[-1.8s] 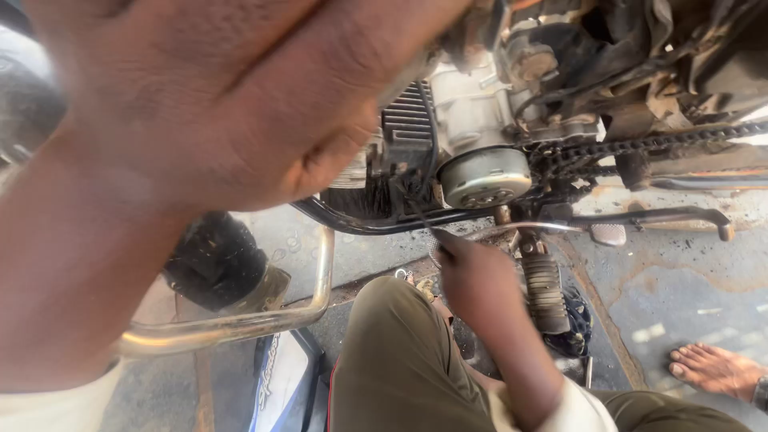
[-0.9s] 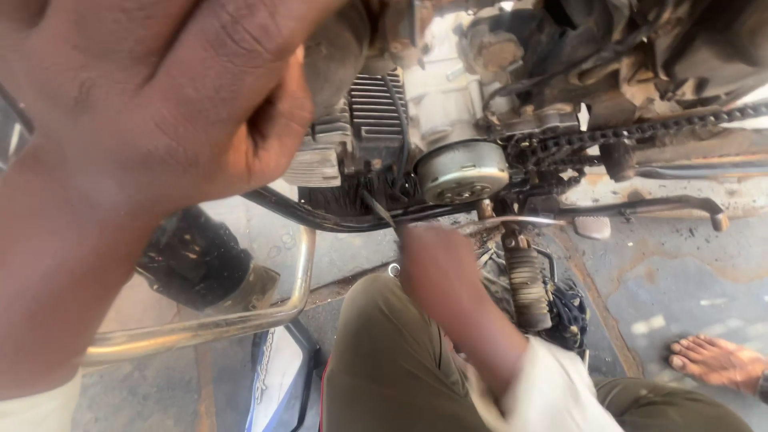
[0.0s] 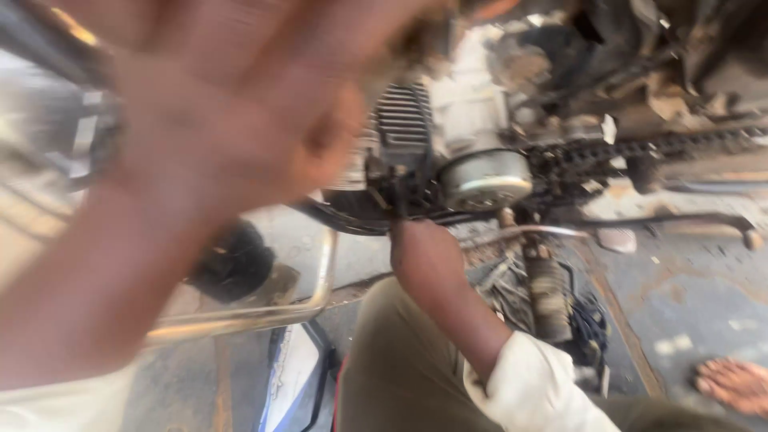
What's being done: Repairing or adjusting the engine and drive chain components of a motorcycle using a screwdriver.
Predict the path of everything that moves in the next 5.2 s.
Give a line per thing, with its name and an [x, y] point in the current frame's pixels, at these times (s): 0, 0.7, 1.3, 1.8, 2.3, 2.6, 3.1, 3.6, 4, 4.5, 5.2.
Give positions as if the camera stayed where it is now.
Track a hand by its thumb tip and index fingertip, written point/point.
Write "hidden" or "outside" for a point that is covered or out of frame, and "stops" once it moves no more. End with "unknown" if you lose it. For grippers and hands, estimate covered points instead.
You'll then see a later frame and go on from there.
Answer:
green-handled screwdriver: [400, 221] [407, 213] [382, 204] [404, 238] [458, 246] [464, 233] [446, 222] [472, 228] [474, 229] [443, 241] [434, 222]
left hand: [274, 81]/[369, 22] [377, 248]/[387, 235] [357, 282]/[380, 268] [385, 237]/[413, 235] [456, 242]/[466, 254] [457, 232]/[462, 248] [447, 223]/[443, 244] [469, 225]/[471, 238] [471, 223]/[471, 240] [445, 240]/[448, 256] [429, 222]/[431, 237]
right hand: [398, 245]/[405, 252] [397, 249]/[401, 240] [371, 258]/[377, 241] [396, 285]/[405, 265] [474, 275]/[475, 253] [483, 248]/[472, 230] [469, 249]/[460, 230] [491, 245]/[485, 226] [494, 246]/[487, 226] [455, 275]/[452, 240] [425, 259]/[439, 232]

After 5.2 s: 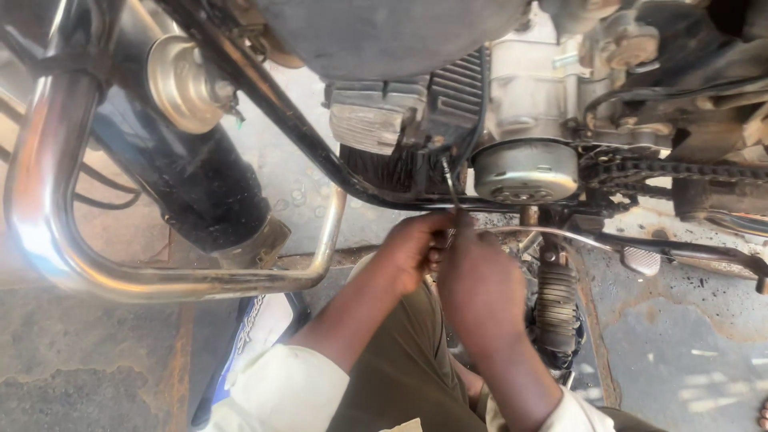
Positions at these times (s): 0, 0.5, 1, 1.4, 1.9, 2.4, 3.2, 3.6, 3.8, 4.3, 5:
green-handled screwdriver: [458, 212] [472, 214] [466, 214] [461, 204] [469, 237] [484, 241] [482, 294] [459, 275] [456, 278] [448, 277] [468, 268]
left hand: [451, 211]/[451, 227] [471, 207]/[469, 224] [468, 203]/[463, 219] [464, 205]/[461, 221] [468, 228]/[468, 237] [475, 286]/[486, 255] [480, 300]/[486, 307] [462, 285]/[471, 290] [459, 286]/[467, 289] [442, 266]/[448, 269] [465, 253]/[467, 253]
right hand: [449, 249]/[465, 223] [473, 228]/[467, 205] [465, 231]/[463, 207] [461, 232]/[460, 208] [469, 257]/[467, 229] [489, 245]/[489, 237] [485, 323]/[489, 294] [457, 304]/[460, 281] [453, 305]/[457, 279] [456, 314]/[460, 285] [476, 296]/[487, 273]

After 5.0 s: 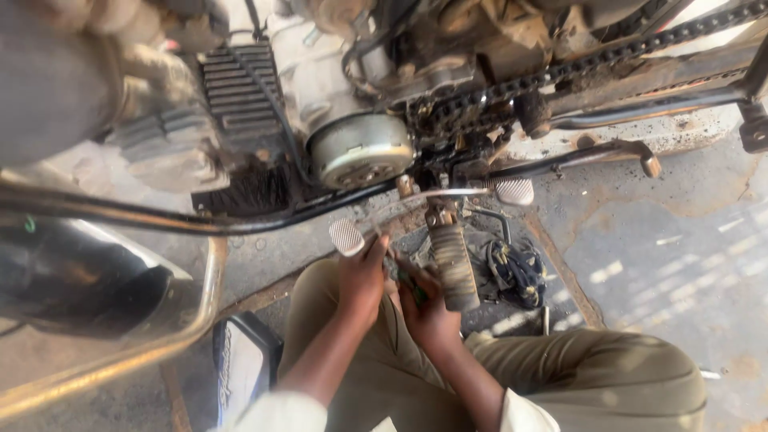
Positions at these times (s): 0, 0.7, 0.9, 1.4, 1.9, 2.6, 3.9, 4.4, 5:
green-handled screwdriver: [390, 254] [402, 223] [399, 220] [403, 234] [396, 221] [381, 259] [391, 256] [401, 227] [399, 218]
left hand: [384, 239]/[390, 238] [395, 215]/[401, 219] [392, 208]/[398, 205] [395, 224]/[399, 228] [387, 224]/[398, 221] [378, 257]/[386, 257] [387, 251]/[392, 253] [394, 216]/[394, 220] [388, 212]/[392, 212]
right hand: [405, 282]/[404, 255] [409, 238]/[409, 220] [415, 237]/[412, 222] [418, 247]/[416, 229] [405, 238]/[402, 218] [391, 285]/[389, 268] [401, 277]/[401, 255] [415, 242]/[417, 236] [416, 229]/[415, 222]

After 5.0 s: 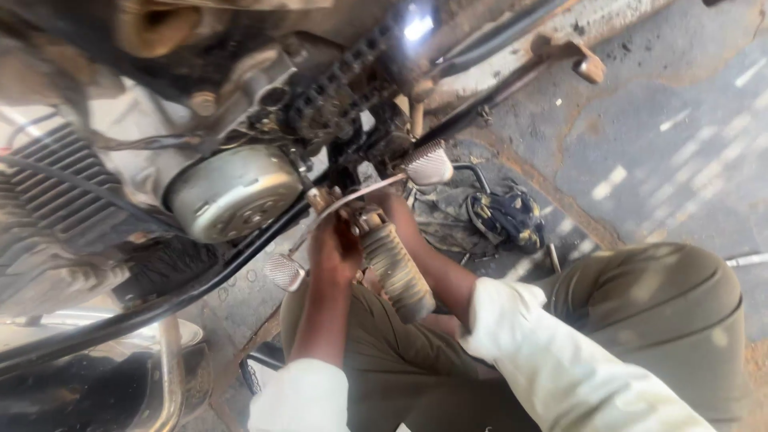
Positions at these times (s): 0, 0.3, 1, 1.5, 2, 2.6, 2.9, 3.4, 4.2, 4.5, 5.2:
green-handled screwdriver: [344, 212] hidden hidden hidden hidden hidden hidden hidden [454, 260] [462, 232] [445, 206]
left hand: [333, 210]/[340, 206] [340, 215]/[356, 213] [351, 206]/[359, 204] [338, 207]/[357, 213] [362, 225]/[364, 213] [342, 211]/[362, 212] [340, 207]/[356, 209] [353, 219]/[363, 218] [455, 242]/[451, 250] [463, 219]/[467, 232] [436, 194]/[445, 196]
right hand: [361, 218]/[360, 210] [367, 223]/[366, 219] [371, 217]/[364, 199] [381, 215]/[367, 199] [372, 231]/[362, 207] [379, 225]/[377, 210] [372, 230]/[372, 217] [386, 215]/[368, 193] [465, 261]/[450, 266] [461, 237]/[452, 252] [440, 208]/[443, 219]

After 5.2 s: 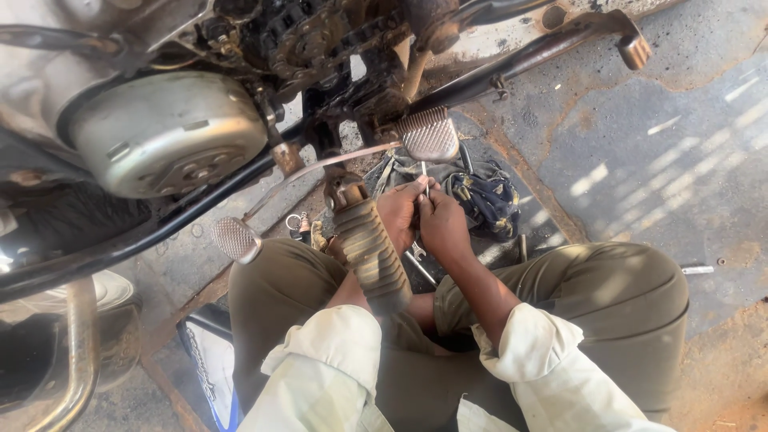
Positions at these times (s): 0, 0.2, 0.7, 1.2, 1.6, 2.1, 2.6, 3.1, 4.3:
green-handled screwdriver: [427, 194] [426, 196] [431, 184] [427, 185] [423, 204] [535, 283] [484, 328] [489, 318] [390, 84]
left hand: [420, 180]/[430, 183] [420, 183]/[429, 187] [425, 169]/[439, 172] [424, 180]/[437, 182] [427, 193]/[443, 194] [510, 265]/[526, 264] [474, 323]/[485, 313] [476, 310]/[490, 300] outside
right hand: [422, 197]/[423, 208] [422, 198]/[424, 208] [424, 197]/[433, 174] [423, 208]/[432, 180] [427, 227]/[427, 204] [543, 321]/[545, 292] [502, 365]/[502, 322] [507, 357]/[504, 313] [328, 170]/[242, 101]

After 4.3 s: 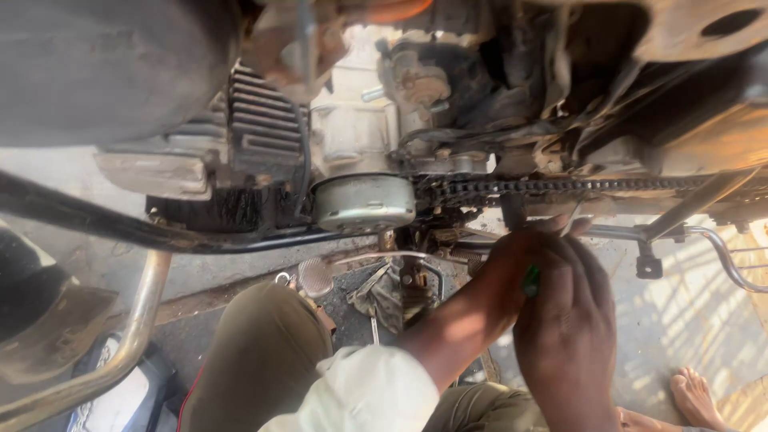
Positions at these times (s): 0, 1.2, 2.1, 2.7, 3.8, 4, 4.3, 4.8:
green-handled screwdriver: [546, 254] [566, 250] [572, 274] [545, 300] [541, 283] [547, 286] [541, 284] [541, 279]
left hand: [554, 219]/[586, 219] [562, 233]/[582, 249] [564, 252]/[576, 266] [539, 270]/[549, 280] [532, 251]/[543, 266] [544, 253]/[553, 270] [534, 245]/[544, 261] [531, 241]/[540, 258]
right hand: [542, 278]/[542, 246] [595, 297]/[609, 296] [595, 322]/[610, 316] [570, 357]/[580, 350] [570, 332]/[579, 321] [576, 335]/[583, 325] [568, 331]/[577, 319] [568, 341]/[579, 322]

